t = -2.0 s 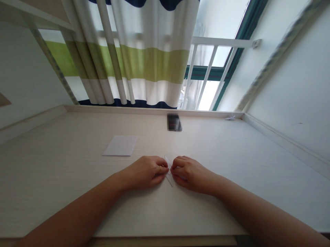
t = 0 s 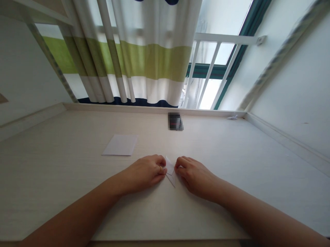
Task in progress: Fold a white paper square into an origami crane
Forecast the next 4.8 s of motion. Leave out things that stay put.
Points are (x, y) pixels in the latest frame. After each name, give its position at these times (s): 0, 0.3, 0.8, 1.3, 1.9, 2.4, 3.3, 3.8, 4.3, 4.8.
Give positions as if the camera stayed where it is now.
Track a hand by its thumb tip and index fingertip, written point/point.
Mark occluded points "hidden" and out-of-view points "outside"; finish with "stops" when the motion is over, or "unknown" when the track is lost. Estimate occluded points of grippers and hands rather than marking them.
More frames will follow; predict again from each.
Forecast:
partly folded white origami paper: (170, 171) (168, 169) (169, 171) (170, 171) (169, 172) (170, 170) (173, 164) (175, 171) (169, 154) (169, 156)
left hand: (166, 173)/(167, 176) (166, 173)/(161, 178) (167, 173)/(161, 178) (166, 176)/(170, 170) (166, 179)/(164, 176) (166, 180)/(163, 175) (171, 163)/(169, 155) (177, 172)/(166, 159) (166, 149)/(158, 149) (168, 160)/(168, 147)
right hand: (182, 173)/(179, 178) (175, 176)/(166, 170) (181, 177)/(173, 175) (180, 177)/(172, 173) (181, 179)/(171, 174) (180, 179)/(171, 171) (178, 159)/(175, 161) (174, 165)/(177, 162) (176, 159)/(177, 148) (180, 156)/(182, 152)

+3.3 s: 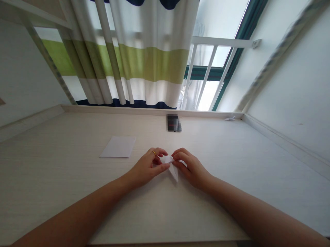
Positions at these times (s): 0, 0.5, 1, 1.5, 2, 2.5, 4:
partly folded white origami paper: (171, 165) (172, 173) (167, 155) (166, 157) (170, 161) stops
left hand: (169, 165)/(167, 156) (175, 174)/(164, 161) (163, 151)/(155, 150) (165, 162)/(165, 149) (171, 161)/(166, 159) (171, 160)/(167, 159) (169, 157)/(167, 152)
right hand: (175, 161)/(173, 163) (172, 166)/(174, 164) (174, 160)/(174, 149) (177, 157)/(179, 153) (170, 170)/(173, 149) (171, 167)/(173, 148) (177, 160)/(177, 152)

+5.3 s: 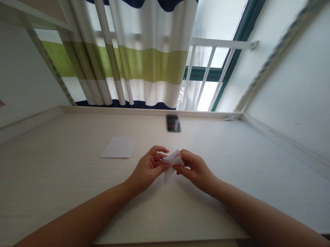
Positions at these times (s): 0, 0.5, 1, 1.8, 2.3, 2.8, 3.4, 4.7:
partly folded white origami paper: (172, 162) (174, 163) (175, 164) (172, 163) (168, 153) stops
left hand: (171, 164)/(168, 152) (171, 164)/(166, 151) (170, 159)/(172, 154) (170, 156)/(170, 155) (165, 150)/(160, 153) (164, 149)/(159, 153) (170, 154)/(163, 150) (169, 156)/(166, 153)
right hand: (176, 166)/(177, 168) (177, 166)/(169, 166) (182, 166)/(170, 168) (172, 179)/(166, 167) (171, 163)/(166, 159) (171, 158)/(169, 160) (173, 159)/(175, 163) (173, 160)/(177, 161)

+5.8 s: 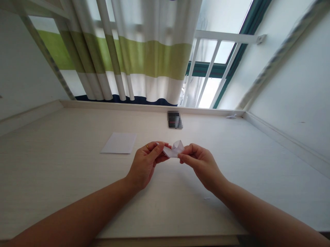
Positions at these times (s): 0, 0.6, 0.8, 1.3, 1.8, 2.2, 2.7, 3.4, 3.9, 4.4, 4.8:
partly folded white origami paper: (173, 150) (173, 150) (173, 150) (173, 149) (172, 151) (171, 151) (171, 151) (170, 151) (167, 149) stops
left hand: (163, 142)/(167, 144) (161, 141)/(168, 144) (161, 140)/(168, 143) (160, 141)/(168, 143) (159, 139)/(168, 144) (158, 139)/(166, 143) (147, 132)/(161, 137) (174, 156)/(165, 142) (170, 151)/(161, 140) stops
right hand: (178, 154)/(184, 156) (178, 155)/(184, 156) (178, 155)/(184, 157) (177, 154)/(183, 156) (177, 155)/(182, 156) (176, 156)/(182, 158) (177, 156)/(182, 157) (174, 158)/(180, 159) (173, 155)/(176, 156) (175, 152)/(170, 156) (176, 151)/(170, 156)

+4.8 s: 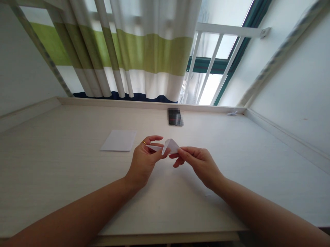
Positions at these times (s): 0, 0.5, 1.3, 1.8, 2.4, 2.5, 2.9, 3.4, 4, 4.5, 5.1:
partly folded white origami paper: (167, 147) (167, 148) (167, 148) (166, 146) (169, 149) (169, 150) (171, 151) (171, 151) (176, 159) (173, 154) (172, 157)
left hand: (170, 149)/(162, 138) (171, 148)/(162, 139) (171, 149)/(162, 140) (169, 147)/(160, 137) (172, 152)/(164, 140) (172, 154)/(164, 140) (174, 156)/(167, 143) (172, 151)/(165, 143) (179, 156)/(174, 151) (175, 154)/(170, 147) (176, 154)/(171, 148)
right hand: (178, 149)/(171, 154) (181, 149)/(180, 150) (178, 150)/(181, 153) (182, 147)/(183, 150) (176, 154)/(176, 159) (175, 153)/(174, 159) (174, 157)/(173, 162) (172, 158)/(173, 166) (179, 155)/(176, 158) (176, 158)/(172, 149) (176, 152)/(175, 155)

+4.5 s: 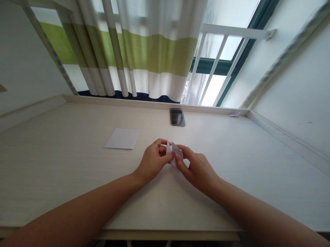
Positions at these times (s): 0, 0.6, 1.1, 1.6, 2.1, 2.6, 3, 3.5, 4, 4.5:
partly folded white origami paper: (175, 153) (175, 157) (175, 157) (176, 158) (170, 150) stops
left hand: (177, 153)/(172, 146) (179, 153)/(173, 147) (178, 153)/(175, 148) (178, 155)/(174, 145) (173, 146)/(166, 142) (172, 146)/(165, 140) (171, 146)/(167, 139) (173, 147)/(169, 140) (171, 146)/(167, 139) (172, 149)/(169, 141)
right hand: (178, 157)/(174, 148) (179, 151)/(177, 154) (177, 152)/(179, 158) (178, 154)/(179, 158) (181, 147)/(181, 152) (178, 154)/(177, 150) (181, 152)/(180, 148) (184, 150)/(183, 148) (183, 148)/(178, 147) (184, 149)/(179, 155)

